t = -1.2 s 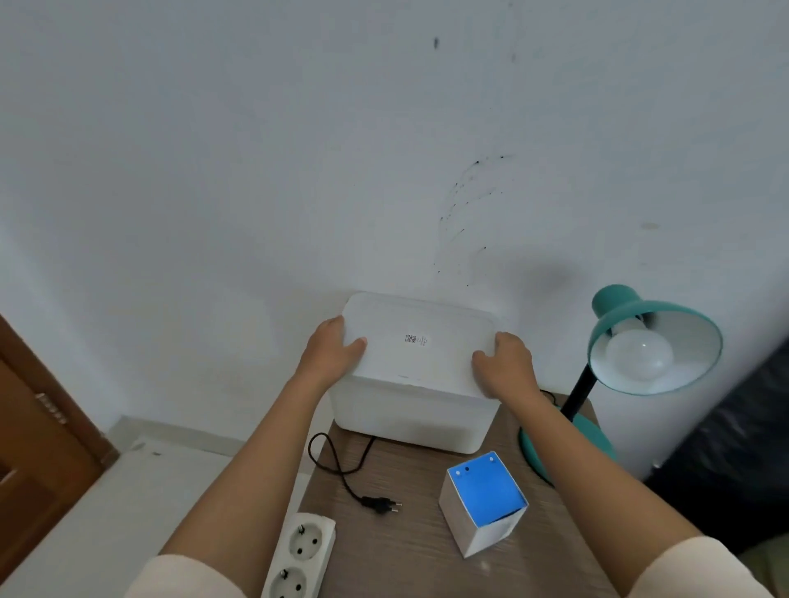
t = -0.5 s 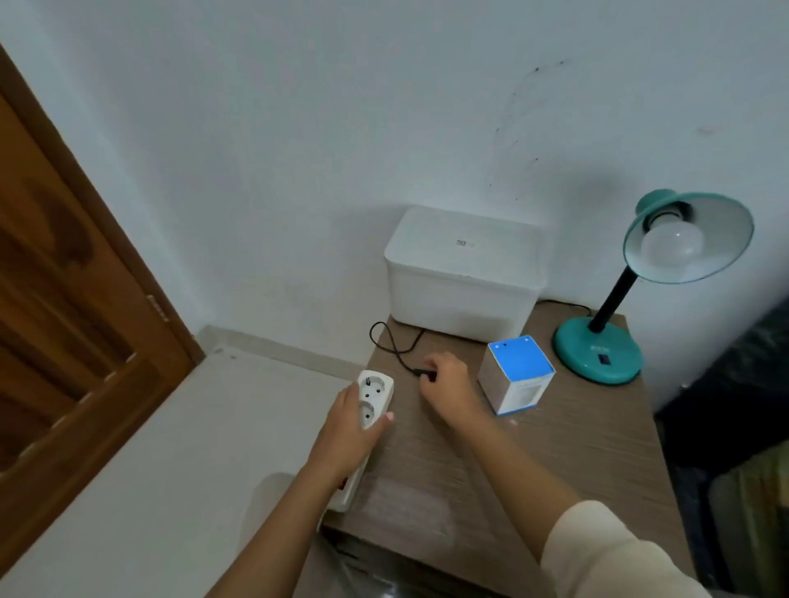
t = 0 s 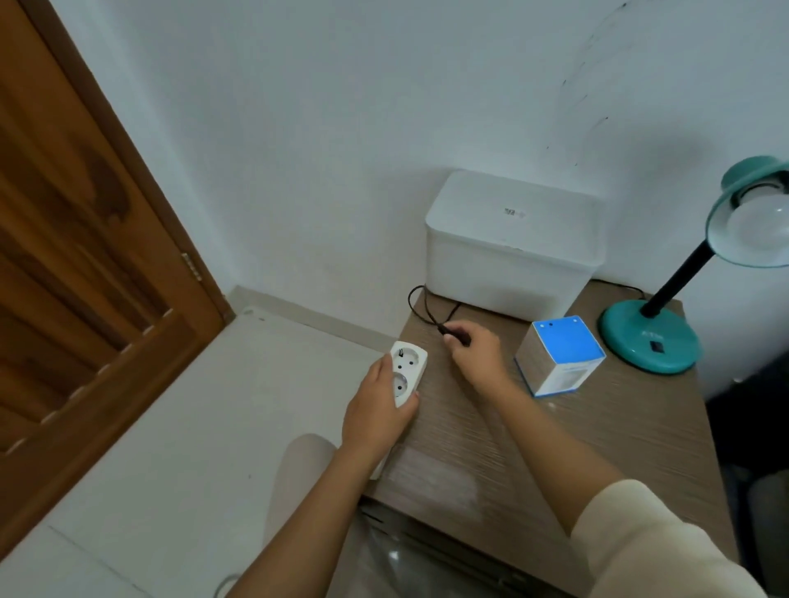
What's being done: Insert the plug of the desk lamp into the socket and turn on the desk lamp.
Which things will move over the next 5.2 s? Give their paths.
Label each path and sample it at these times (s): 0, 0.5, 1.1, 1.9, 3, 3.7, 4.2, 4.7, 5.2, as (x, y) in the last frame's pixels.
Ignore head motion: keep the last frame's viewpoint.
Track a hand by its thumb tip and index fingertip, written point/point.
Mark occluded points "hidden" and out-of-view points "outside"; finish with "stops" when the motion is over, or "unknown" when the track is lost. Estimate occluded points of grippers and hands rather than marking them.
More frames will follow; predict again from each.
black lamp plug: (455, 334) (405, 342) (403, 353) (405, 355) (400, 360) stops
left hand: (418, 386)/(392, 349) (416, 388)/(394, 350) (416, 389)/(395, 352) (414, 389)/(395, 357) (414, 356)/(403, 341) (650, 328)/(627, 311) (635, 337)/(606, 307) (638, 340)/(617, 308) (640, 339)/(618, 308)
right hand: (448, 336)/(443, 326) (403, 352)/(403, 336) (402, 365)/(397, 349) (401, 359)/(402, 350) (454, 339)/(447, 333) (681, 353)/(684, 345) (663, 340)/(694, 338) stops

